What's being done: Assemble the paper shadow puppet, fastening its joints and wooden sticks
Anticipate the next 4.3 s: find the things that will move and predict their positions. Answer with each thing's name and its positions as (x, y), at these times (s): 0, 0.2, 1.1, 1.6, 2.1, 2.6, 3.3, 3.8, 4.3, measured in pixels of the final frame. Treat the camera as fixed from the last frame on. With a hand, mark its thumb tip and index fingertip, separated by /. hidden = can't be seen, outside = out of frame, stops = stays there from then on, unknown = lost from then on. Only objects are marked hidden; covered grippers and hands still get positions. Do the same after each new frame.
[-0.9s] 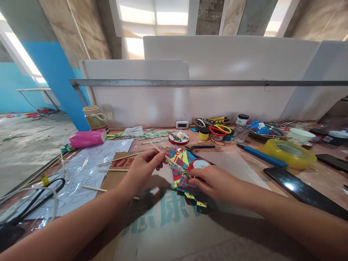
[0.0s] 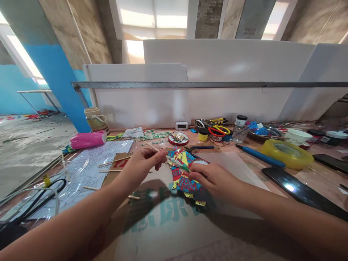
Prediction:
colorful paper shadow puppet: (184, 175) (184, 175) (184, 175) (184, 175) (184, 175) (184, 175) (170, 188) (167, 187) (168, 185)
wooden stick: (166, 157) (160, 155) (164, 139) (175, 150) (161, 149) (190, 150) (190, 146) (193, 159) (192, 156)
red lid of small metal fasteners: (200, 164) (200, 164) (200, 164) (200, 164) (200, 164) (200, 168) (184, 176) (180, 182) (177, 178)
clear green-printed stick wrapper: (179, 165) (180, 167) (205, 131) hidden hidden hidden hidden hidden hidden
left hand: (168, 151)/(164, 161) (170, 154)/(173, 162) (149, 148)/(151, 148) (153, 159)/(155, 158) (157, 159)/(158, 156) (171, 172)/(169, 173) (170, 170)/(169, 169) (169, 168)/(168, 173) (170, 167)/(168, 173)
right hand: (188, 173)/(194, 182) (187, 174)/(192, 183) (231, 134)/(226, 137) unknown

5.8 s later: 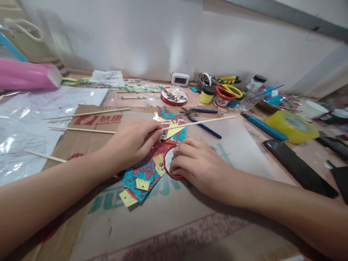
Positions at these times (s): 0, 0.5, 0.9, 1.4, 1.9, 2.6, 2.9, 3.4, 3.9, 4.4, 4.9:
colorful paper shadow puppet: (157, 157) (157, 157) (157, 156) (157, 157) (158, 155) (158, 156) (157, 155) (158, 156) (170, 148) (178, 138) (174, 136)
wooden stick: (197, 123) (197, 123) (197, 123) (197, 124) (197, 124) (198, 125) (197, 125) (197, 125) (191, 113) (217, 112) (213, 135)
red lid of small metal fasteners: (173, 162) (179, 162) (179, 162) (177, 162) (178, 163) (176, 162) (178, 162) (181, 162) (187, 138) (199, 130) (199, 130)
left hand: (163, 133)/(161, 137) (163, 133)/(160, 137) (162, 133)/(161, 136) (162, 133)/(162, 136) (164, 133)/(161, 137) (164, 133)/(161, 138) (164, 133)/(160, 139) (164, 133)/(161, 138) (161, 130)/(159, 135) (166, 135)/(166, 145) (188, 167)/(187, 173)
right hand: (172, 170)/(174, 174) (181, 157)/(182, 165) (180, 159)/(178, 163) (178, 165)/(177, 168) (181, 164)/(177, 166) (176, 163)/(179, 168) (177, 164)/(181, 165) (182, 183)/(185, 183) (194, 134)/(192, 136) (194, 143)/(195, 155) (186, 157)/(187, 163)

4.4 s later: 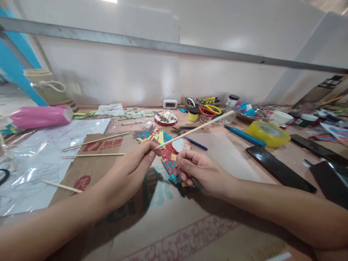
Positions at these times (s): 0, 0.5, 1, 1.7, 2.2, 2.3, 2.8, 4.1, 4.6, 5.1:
wooden stick: (191, 131) (192, 148) (185, 139) (194, 152) (200, 163) (201, 164) (213, 186) (217, 202) (219, 201) (215, 194)
left hand: (156, 152)/(157, 160) (176, 176)/(177, 182) (175, 173)/(171, 180) (174, 173)/(168, 174) (171, 172)/(167, 182) (171, 172)/(166, 183) (173, 177)/(172, 185) (169, 180)/(169, 190) (168, 180)/(170, 187) (167, 184)/(168, 189)
right hand: (177, 155)/(181, 165) (171, 167)/(175, 172) (171, 170)/(174, 171) (170, 172)/(175, 174) (172, 176)/(173, 179) (172, 177)/(174, 179) (173, 182)/(167, 171) (175, 185)/(170, 172) (176, 187)/(170, 179) (177, 186)/(171, 178)

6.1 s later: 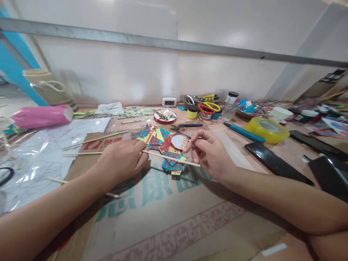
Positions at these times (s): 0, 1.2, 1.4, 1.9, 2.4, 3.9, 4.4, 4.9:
colorful paper shadow puppet: (165, 148) (151, 138) (152, 137) (157, 138) stops
wooden stick: (166, 157) (135, 152) (139, 155) (143, 161) (141, 168) (142, 172) stops
left hand: (144, 151)/(140, 154) (150, 151)/(154, 148) (152, 154)/(156, 150) (155, 160)/(158, 156) (156, 161)/(158, 158) (153, 165)/(160, 161) stops
right hand: (193, 142)/(194, 140) (159, 152)/(158, 142) (158, 153)/(159, 145) (165, 157)/(163, 146) (164, 162)/(159, 151) (163, 165)/(157, 153) (164, 165)/(156, 154) (164, 167)/(156, 156)

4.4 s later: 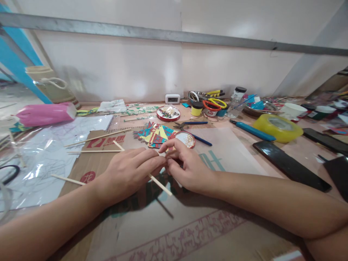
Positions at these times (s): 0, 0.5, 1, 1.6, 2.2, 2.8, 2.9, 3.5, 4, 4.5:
wooden stick: (146, 173) (146, 172) (146, 173) (147, 172) (132, 158) (134, 159) (135, 159) (133, 159) (131, 158) (126, 159)
left hand: (158, 166)/(163, 162) (159, 165)/(163, 162) (160, 163)/(163, 162) (161, 165)/(163, 162) (153, 158)/(164, 152) (155, 161)/(162, 163) (156, 161)/(161, 163) (158, 162)/(161, 162) stops
right hand: (169, 165)/(161, 154) (168, 167)/(160, 155) (168, 167)/(160, 155) (167, 168)/(160, 155) (172, 167)/(173, 160) stops

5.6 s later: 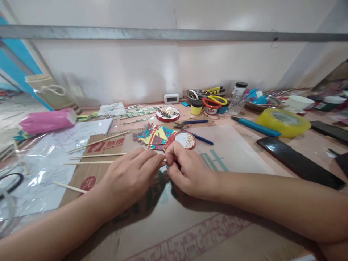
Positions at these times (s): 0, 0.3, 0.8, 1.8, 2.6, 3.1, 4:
wooden stick: (111, 162) (109, 165) (108, 160) (117, 162) (107, 168) (127, 166) (131, 164)
left hand: (157, 165)/(162, 161) (157, 166)/(161, 163) (155, 165)/(162, 157) (159, 165)/(161, 168) (153, 168)/(159, 166) (158, 164)/(159, 168) (159, 164)/(162, 165)

